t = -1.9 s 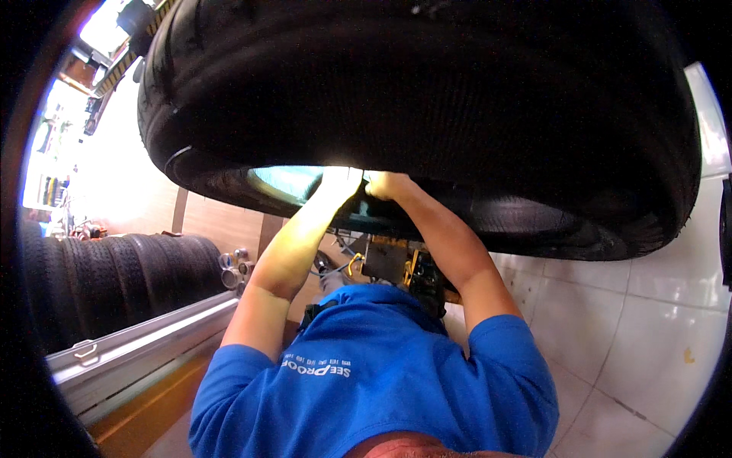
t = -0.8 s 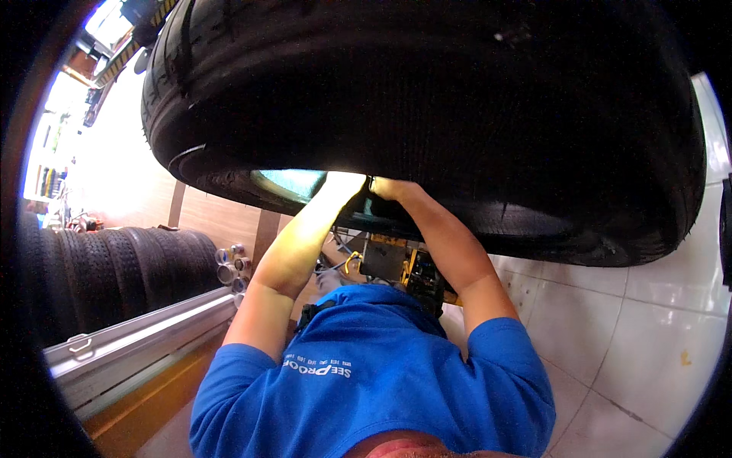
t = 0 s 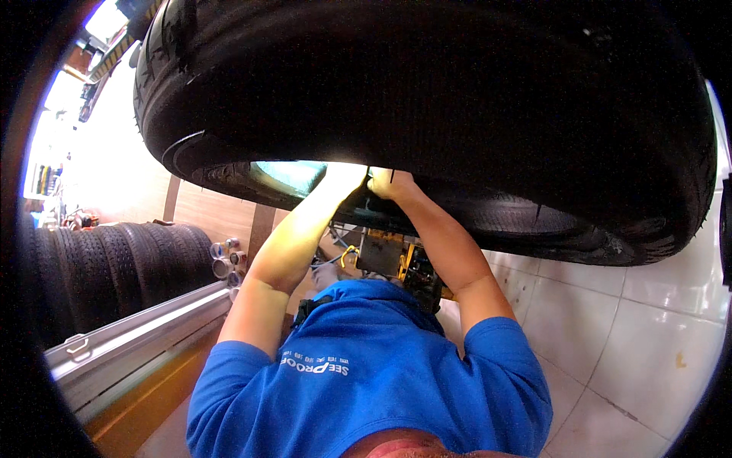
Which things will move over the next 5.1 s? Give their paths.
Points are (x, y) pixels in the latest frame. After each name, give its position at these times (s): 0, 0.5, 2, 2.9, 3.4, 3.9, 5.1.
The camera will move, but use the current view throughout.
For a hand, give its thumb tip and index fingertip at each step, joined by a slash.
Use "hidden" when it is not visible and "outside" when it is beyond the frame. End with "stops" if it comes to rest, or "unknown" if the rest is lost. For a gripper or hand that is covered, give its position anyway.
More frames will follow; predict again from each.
pneumatic tire buffing grinder: (368, 174) (368, 170) (385, 168) (385, 170) (374, 169) (392, 178) (420, 378)
blue air hose: (340, 240) (340, 240) (340, 240) (340, 240) (340, 240) (340, 240) (400, 332)
left hand: (366, 147)/(365, 137) (367, 145)/(365, 135) (312, 137)/(306, 135) (307, 137)/(307, 136) (356, 190)/(361, 187) (366, 253)/(365, 252) (405, 350)/(399, 352)
right hand: (371, 180)/(373, 159) (370, 180)/(371, 156) (392, 204)/(404, 183) (391, 204)/(402, 183) (390, 195)/(395, 177) (395, 216)/(404, 195) (400, 393)/(425, 378)

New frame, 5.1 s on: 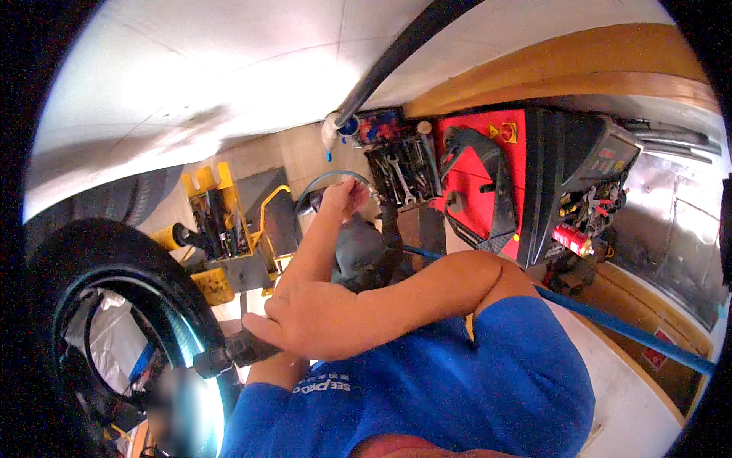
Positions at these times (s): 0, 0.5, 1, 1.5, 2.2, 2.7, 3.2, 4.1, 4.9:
pneumatic tire buffing grinder: (237, 348) (237, 283) (240, 334) (277, 393) (351, 399) (379, 346) hidden hidden hidden
blue air hose: (343, 173) (365, 173) (336, 171) (306, 251) (355, 225) stops
left hand: (351, 177)/(357, 182) (336, 152)/(341, 148) (304, 269)/(304, 263) (315, 387)/(297, 350) (351, 413)/(342, 399) (373, 358)/(371, 345) unknown
right hand: (286, 335)/(253, 313) (286, 283)/(262, 260) (275, 322)/(253, 306) (293, 376)/(275, 373) (394, 268)/(395, 266) (363, 202)/(366, 200) (347, 187)/(346, 183) (372, 109)/(373, 108) (367, 113)/(367, 110)

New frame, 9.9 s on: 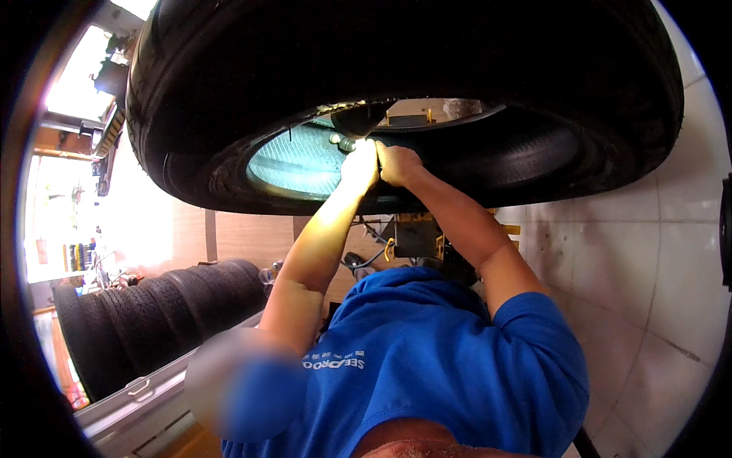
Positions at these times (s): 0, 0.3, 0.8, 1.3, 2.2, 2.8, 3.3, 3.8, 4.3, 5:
pneumatic tire buffing grinder: (351, 145) (351, 146) (349, 143) (346, 145) (344, 149) (346, 143) (345, 146) (379, 160) stops

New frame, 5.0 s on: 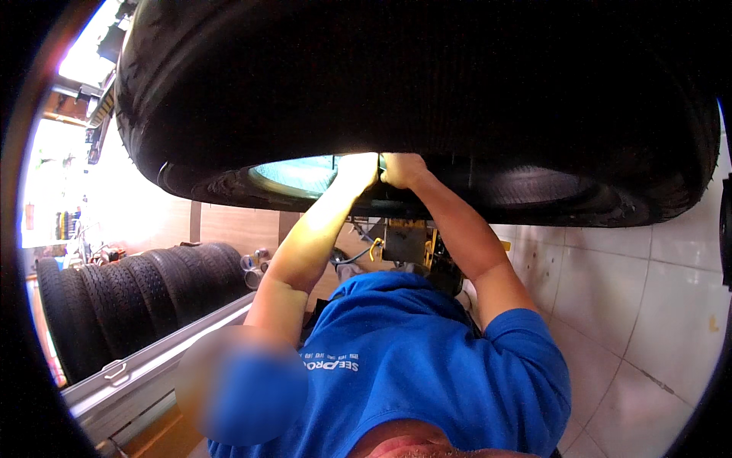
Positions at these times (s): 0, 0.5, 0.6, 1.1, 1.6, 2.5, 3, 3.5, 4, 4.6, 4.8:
pneumatic tire buffing grinder: (381, 165) (379, 165) (381, 164) (378, 166) (348, 148) stops

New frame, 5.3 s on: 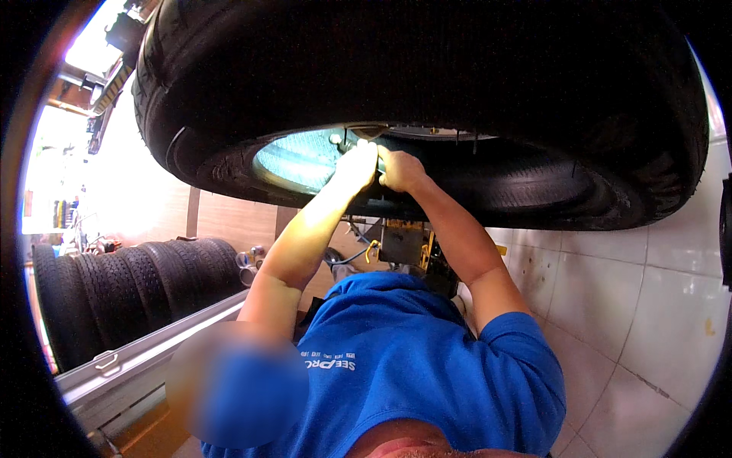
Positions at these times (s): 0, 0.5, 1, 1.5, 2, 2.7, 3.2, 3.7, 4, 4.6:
pneumatic tire buffing grinder: (349, 145) (348, 147) (347, 145) (347, 138) (345, 137) (345, 143) (373, 161) (372, 160) (344, 139) (341, 144)

